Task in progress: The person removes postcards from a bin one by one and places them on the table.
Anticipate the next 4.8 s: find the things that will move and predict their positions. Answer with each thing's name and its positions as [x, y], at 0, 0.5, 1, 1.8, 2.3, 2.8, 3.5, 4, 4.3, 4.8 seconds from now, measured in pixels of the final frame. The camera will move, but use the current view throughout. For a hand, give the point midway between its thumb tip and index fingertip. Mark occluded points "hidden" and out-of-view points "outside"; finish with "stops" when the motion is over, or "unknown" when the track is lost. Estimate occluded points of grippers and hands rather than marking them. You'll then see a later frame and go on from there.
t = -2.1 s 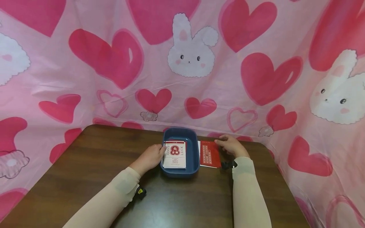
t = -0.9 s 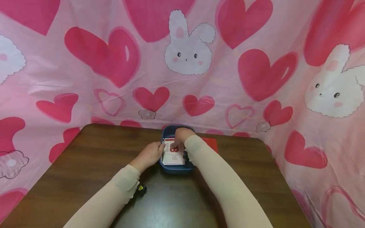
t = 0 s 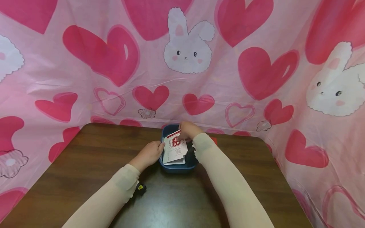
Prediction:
white postcard with red Good Luck emblem: [176, 146] [180, 140] [206, 132] [211, 146] stops
right hand: [178, 138] [180, 127] [211, 122] [216, 138] [215, 141] [215, 142] [209, 133] [183, 132] [175, 136] [176, 144]

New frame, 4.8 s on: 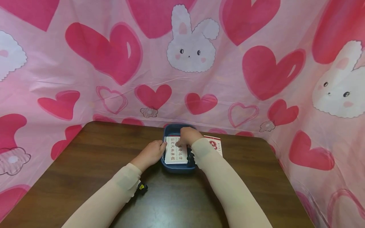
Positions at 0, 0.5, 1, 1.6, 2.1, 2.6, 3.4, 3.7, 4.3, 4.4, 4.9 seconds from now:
cream postcard with red calligraphy: [176, 149] [177, 149] [180, 144] [192, 133] [214, 137] [217, 145] [215, 146] stops
right hand: [178, 143] [180, 143] [182, 137] [196, 123] [218, 130] [221, 139] [220, 141] [220, 142] [221, 139] [218, 135] [191, 132]

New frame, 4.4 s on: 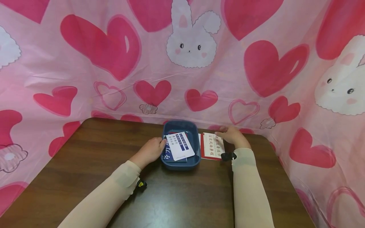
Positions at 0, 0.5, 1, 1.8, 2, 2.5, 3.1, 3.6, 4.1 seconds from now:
white postcard with blue text stripes: [180, 146] [180, 146] [179, 146] [176, 147] [176, 147] [177, 146] [179, 143] [187, 133] [211, 131]
right hand: [218, 132] [191, 130] [178, 132] [178, 140] [179, 140] [180, 138] [182, 131] [193, 121] [217, 122]

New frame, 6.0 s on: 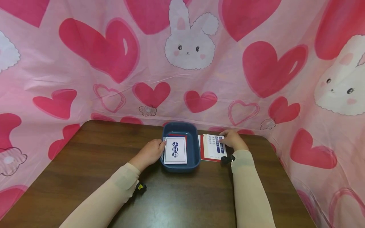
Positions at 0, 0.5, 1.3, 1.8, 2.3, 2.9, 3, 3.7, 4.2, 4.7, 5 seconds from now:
white postcard with blue circles and border: [175, 150] [175, 150] [175, 150] [175, 150] [173, 151] [174, 148] [175, 146] [201, 131] [221, 135] [221, 143] [219, 145]
right hand: [221, 139] [223, 137] [209, 128] [178, 133] [177, 142] [178, 136] [178, 133] [205, 120] [225, 126] [226, 135] [224, 138]

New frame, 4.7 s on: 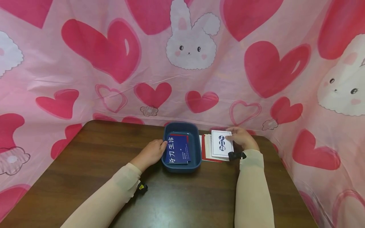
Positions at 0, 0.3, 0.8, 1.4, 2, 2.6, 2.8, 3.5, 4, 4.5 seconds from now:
blue postcard with large white characters: [179, 149] [179, 149] [179, 149] [179, 149] [179, 149] [179, 149] [179, 149] [176, 150] [178, 146] [184, 141]
right hand: [227, 135] [225, 138] [225, 140] [223, 136] [193, 130] [181, 136] [182, 138] [180, 141] [181, 135] [185, 128]

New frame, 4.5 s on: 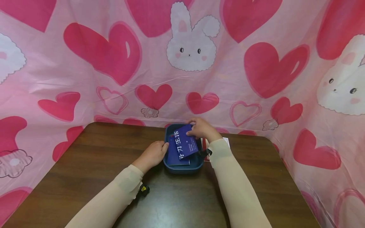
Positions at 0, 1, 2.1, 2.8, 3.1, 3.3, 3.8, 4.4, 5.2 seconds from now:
blue postcard with large white characters: [185, 142] [210, 134] [224, 147] stops
right hand: [186, 129] [214, 124] [229, 139] [228, 142] [228, 138] [223, 133] [202, 127] [184, 134] [180, 142]

